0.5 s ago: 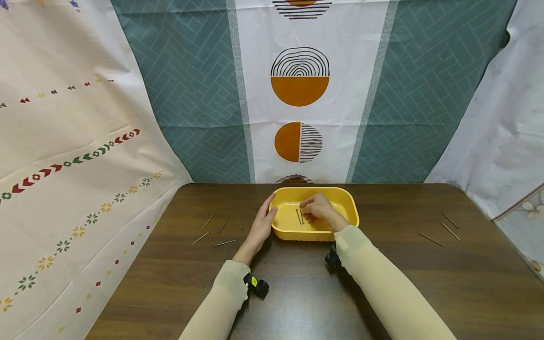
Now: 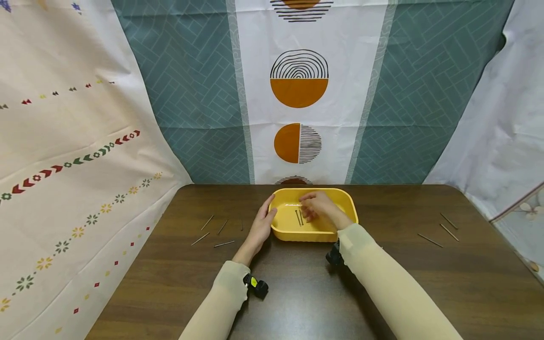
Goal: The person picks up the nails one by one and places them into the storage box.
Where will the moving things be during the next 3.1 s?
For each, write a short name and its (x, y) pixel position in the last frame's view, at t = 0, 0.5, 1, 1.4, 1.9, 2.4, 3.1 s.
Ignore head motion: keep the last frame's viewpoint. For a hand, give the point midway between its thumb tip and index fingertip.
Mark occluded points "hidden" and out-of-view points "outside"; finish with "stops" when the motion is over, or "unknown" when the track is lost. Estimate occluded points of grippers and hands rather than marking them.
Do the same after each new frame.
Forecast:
right hand: (297, 202) (307, 193) (326, 182) (353, 183) (384, 186) (404, 191) (433, 195)

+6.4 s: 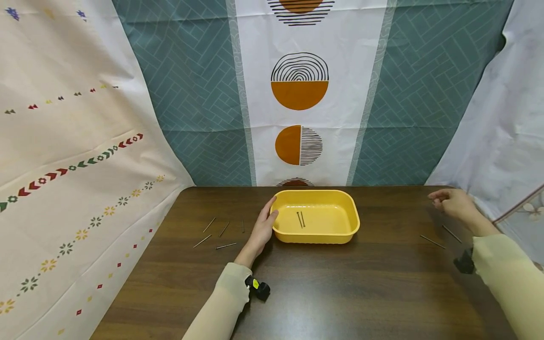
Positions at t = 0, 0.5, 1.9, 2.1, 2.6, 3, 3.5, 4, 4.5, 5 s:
right hand: (433, 200) (419, 196) (387, 188) (382, 188) (373, 188) (366, 188) (355, 189) (343, 192) (332, 194) (322, 198)

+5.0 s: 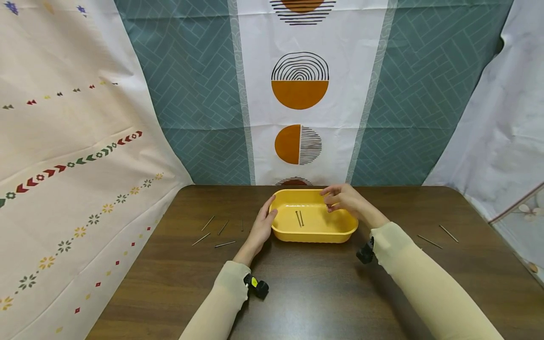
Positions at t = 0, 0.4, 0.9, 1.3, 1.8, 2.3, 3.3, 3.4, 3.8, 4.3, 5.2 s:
metal nail: (328, 207) (320, 212) (311, 216) (308, 217) stops
right hand: (321, 197) (313, 201) (305, 204) (302, 206) (302, 210) (301, 211) (301, 209) (301, 208) (308, 203) (331, 193) (392, 195)

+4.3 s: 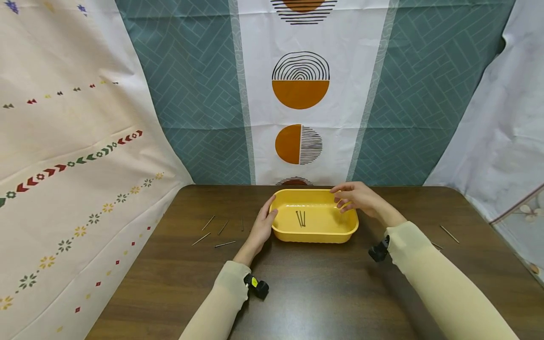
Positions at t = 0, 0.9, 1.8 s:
right hand: (331, 193) (393, 195) (439, 209)

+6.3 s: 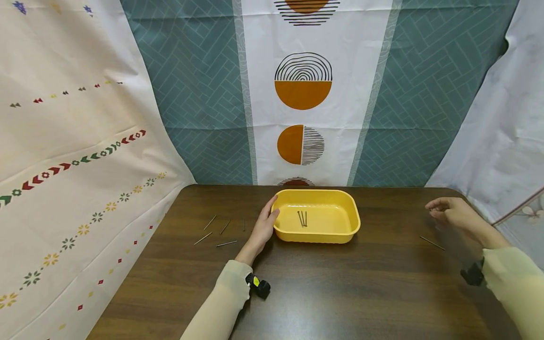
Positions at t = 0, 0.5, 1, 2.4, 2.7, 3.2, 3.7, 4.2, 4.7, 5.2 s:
metal nail: (434, 222) (414, 211) (390, 204) (336, 206) (329, 209) (320, 217) (312, 218) stops
right hand: (427, 209) (404, 200) (382, 194) (330, 198) (324, 199) (315, 203) (308, 206) (306, 211) stops

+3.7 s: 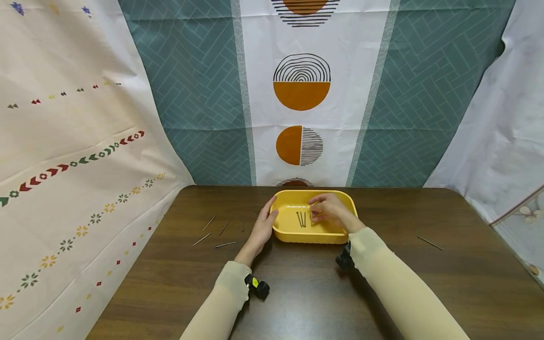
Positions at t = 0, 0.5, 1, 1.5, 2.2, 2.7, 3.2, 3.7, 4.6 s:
right hand: (307, 206) (305, 211) (305, 212) (305, 211) (310, 205) (327, 198) (359, 192) (394, 202) (421, 223)

